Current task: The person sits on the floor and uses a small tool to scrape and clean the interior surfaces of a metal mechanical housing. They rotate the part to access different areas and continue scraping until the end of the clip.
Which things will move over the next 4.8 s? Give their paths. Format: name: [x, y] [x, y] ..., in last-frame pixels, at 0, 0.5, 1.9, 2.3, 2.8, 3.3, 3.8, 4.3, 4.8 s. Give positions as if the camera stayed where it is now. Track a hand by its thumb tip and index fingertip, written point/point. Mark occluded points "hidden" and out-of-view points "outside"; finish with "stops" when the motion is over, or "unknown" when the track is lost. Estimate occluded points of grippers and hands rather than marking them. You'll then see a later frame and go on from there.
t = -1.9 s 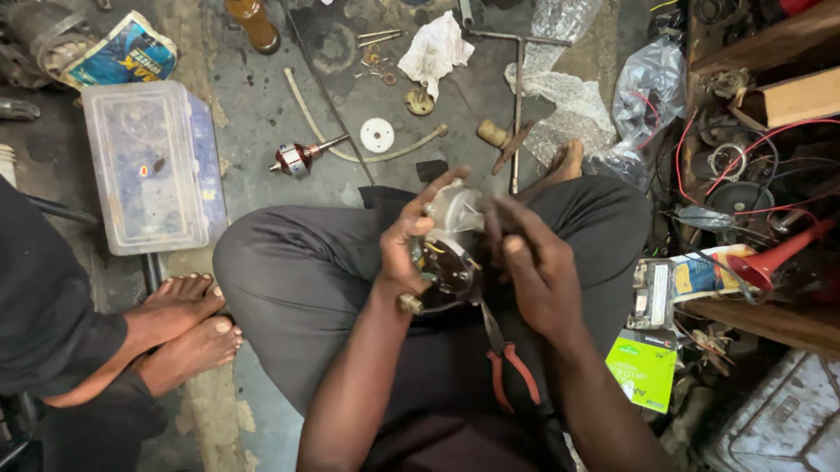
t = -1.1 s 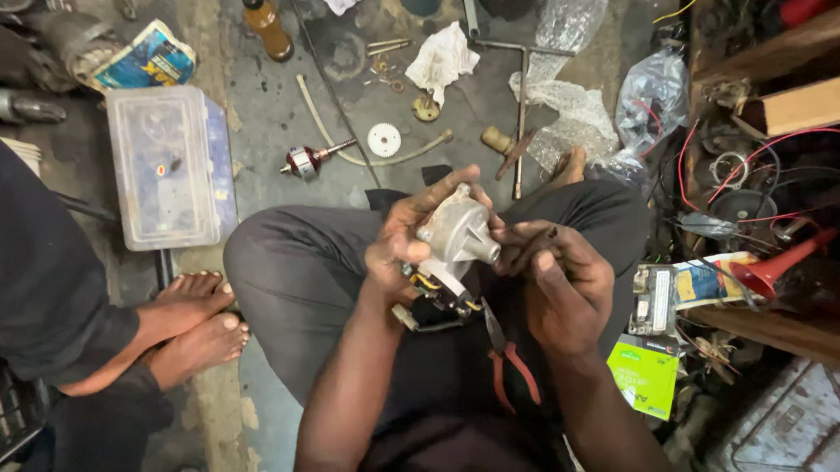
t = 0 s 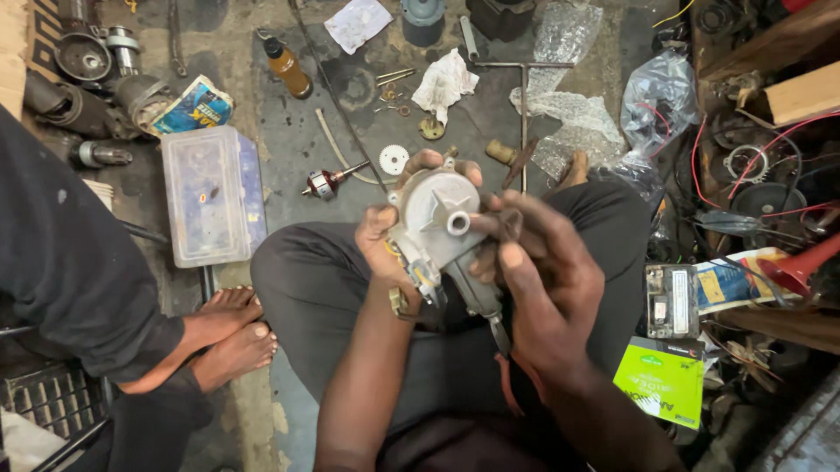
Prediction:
silver metal motor gear housing: [436, 240] [427, 245] [471, 275] [471, 274] [463, 257] [469, 252] [430, 287] [453, 264] [455, 265]
small dark rolled sandpaper scraping tool: [509, 223] [485, 220] hidden hidden [494, 260] [507, 247] [484, 286] [489, 275] [495, 276]
left hand: [384, 208]/[433, 167] [394, 227]/[431, 181] [492, 250]/[494, 236] [485, 240]/[485, 231] [463, 219]/[469, 217] [462, 221]/[464, 191] [395, 249]/[473, 245] [430, 248]/[489, 218] [438, 254]/[484, 219]
right hand: [514, 255]/[515, 207] [494, 230]/[481, 211] [504, 253]/[511, 245] [489, 251]/[491, 236] [501, 271]/[493, 247] [515, 254]/[506, 239] [487, 291]/[485, 281] [506, 283]/[497, 263] [513, 282]/[497, 269]

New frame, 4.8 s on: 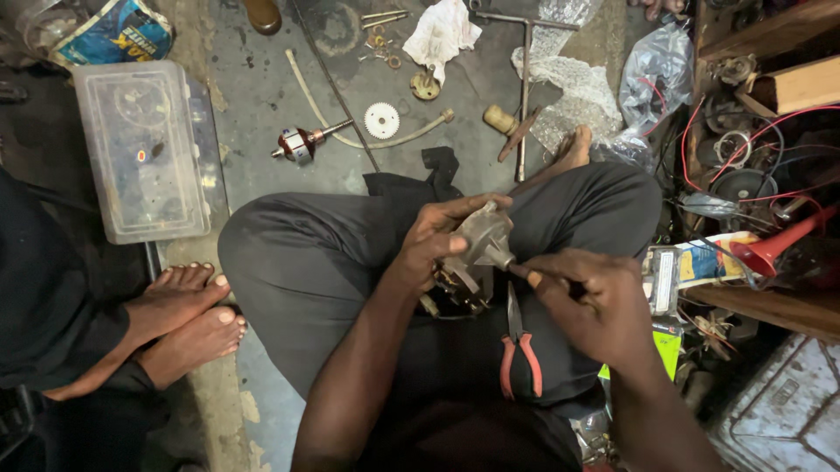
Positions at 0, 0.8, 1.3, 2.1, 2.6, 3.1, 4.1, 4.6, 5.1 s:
silver metal motor gear housing: [472, 256] [479, 257] [478, 257] [483, 255] [484, 252] [486, 254] [498, 256] stops
small dark rolled sandpaper scraping tool: [521, 271] [524, 253] [520, 250] [524, 248] [526, 246] [528, 245] [539, 251] [537, 245] [543, 254]
left hand: [458, 245]/[501, 203] [486, 231]/[503, 207] [486, 220]/[501, 210] [492, 218]/[504, 219] [491, 216]/[508, 213] [491, 217]/[510, 208] [503, 226]/[520, 207] [504, 226]/[513, 198] [508, 243]/[517, 199]
right hand: [541, 279]/[524, 264] [533, 249]/[523, 258] [527, 261]/[523, 247] [535, 271]/[537, 261] [560, 266]/[541, 243] [559, 263]/[548, 244] [555, 267]/[547, 247] [550, 266]/[547, 239] [545, 246]/[555, 265]

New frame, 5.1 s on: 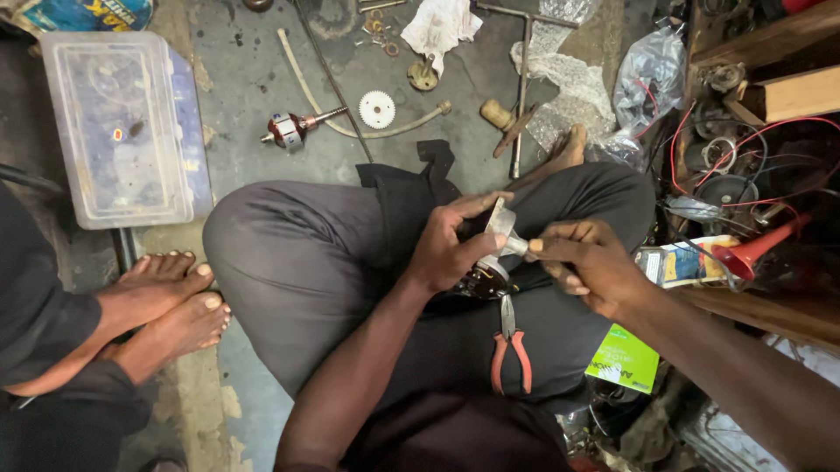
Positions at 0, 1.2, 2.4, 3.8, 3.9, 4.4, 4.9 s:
silver metal motor gear housing: [493, 250] [496, 243] [487, 254] [488, 272] [486, 271] [491, 271] [493, 247]
small dark rolled sandpaper scraping tool: [532, 252] [529, 250] [532, 254] [534, 267] [532, 269] [539, 268] [531, 254]
left hand: [501, 240]/[509, 197] [501, 248]/[502, 193] [492, 235]/[500, 198] [502, 250]/[500, 215] [497, 248]/[501, 216] [502, 247]/[510, 214] [495, 236]/[505, 192]
right hand: [535, 244]/[543, 263] [527, 257]/[528, 247] [533, 256]/[549, 263] [548, 286]/[545, 261] [547, 282]/[545, 270] [563, 286]/[551, 267] [534, 267]/[540, 259]

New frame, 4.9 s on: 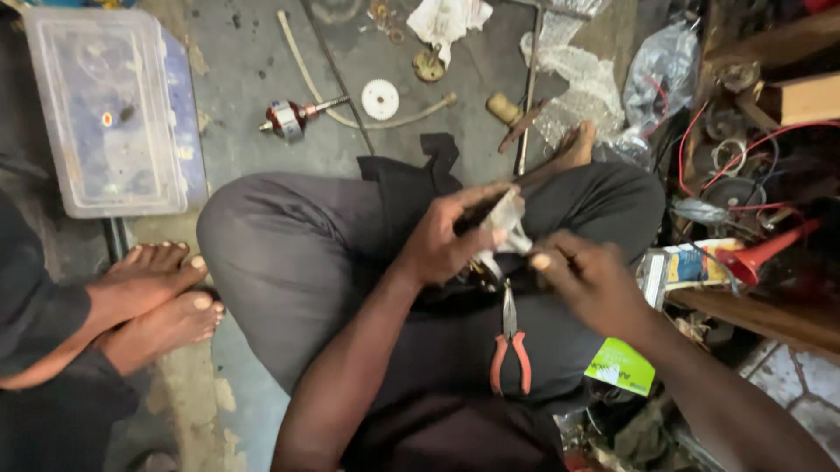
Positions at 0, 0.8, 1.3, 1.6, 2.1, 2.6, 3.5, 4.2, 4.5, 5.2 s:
silver metal motor gear housing: [496, 244] [449, 226] [454, 229] [455, 228] [463, 232] [459, 229] [465, 228] stops
small dark rolled sandpaper scraping tool: [534, 252] [482, 230] [487, 236] [487, 234] [491, 243] stops
left hand: [498, 233]/[510, 188] [476, 211]/[476, 178] [481, 217]/[482, 187] [483, 216]/[484, 188] [490, 221]/[490, 191] [490, 212]/[489, 186] [491, 219]/[491, 193] stops
right hand: [537, 266]/[543, 257] [488, 239]/[496, 242] [487, 241]/[496, 252] [487, 237]/[494, 253] [493, 240]/[500, 254] [497, 237]/[508, 257] [499, 234]/[505, 253] [506, 239]/[514, 262] [504, 239]/[511, 260] [502, 244]/[510, 265]

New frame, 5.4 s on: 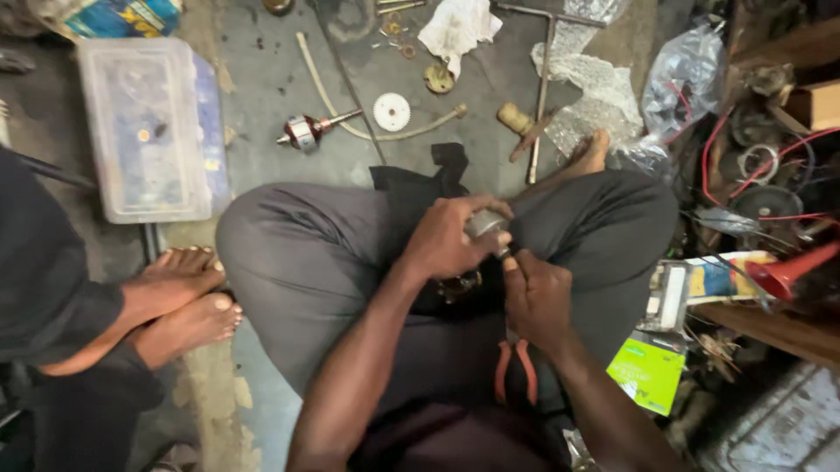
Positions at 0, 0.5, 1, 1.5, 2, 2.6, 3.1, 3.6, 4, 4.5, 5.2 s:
right hand: [511, 253]/[516, 272] [513, 252]/[521, 271] [510, 256]/[519, 276] [508, 256]/[514, 273] [500, 256]/[510, 272] [499, 264]/[512, 279] [500, 264]/[515, 282] [499, 264]/[514, 283] [504, 265]/[518, 283] [504, 270]/[515, 288] [502, 272]/[516, 292]

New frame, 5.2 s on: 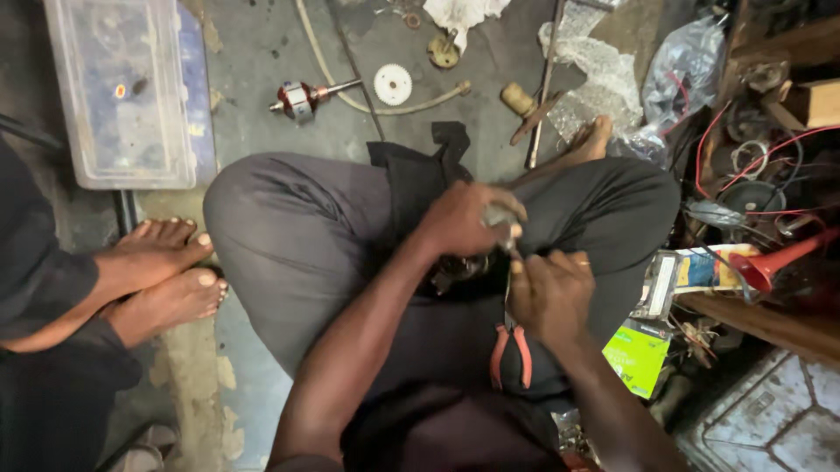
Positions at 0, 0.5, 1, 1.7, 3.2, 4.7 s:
left hand: [519, 235]/[525, 219] [517, 233]/[522, 218] [516, 233]/[521, 215] [514, 230]/[519, 213] [509, 224]/[517, 207] [506, 219]/[508, 204]
right hand: [515, 266]/[529, 287] [517, 257]/[527, 279] [513, 261]/[521, 273] [512, 260]/[523, 275] [513, 258]/[519, 270] [521, 260]/[531, 274]

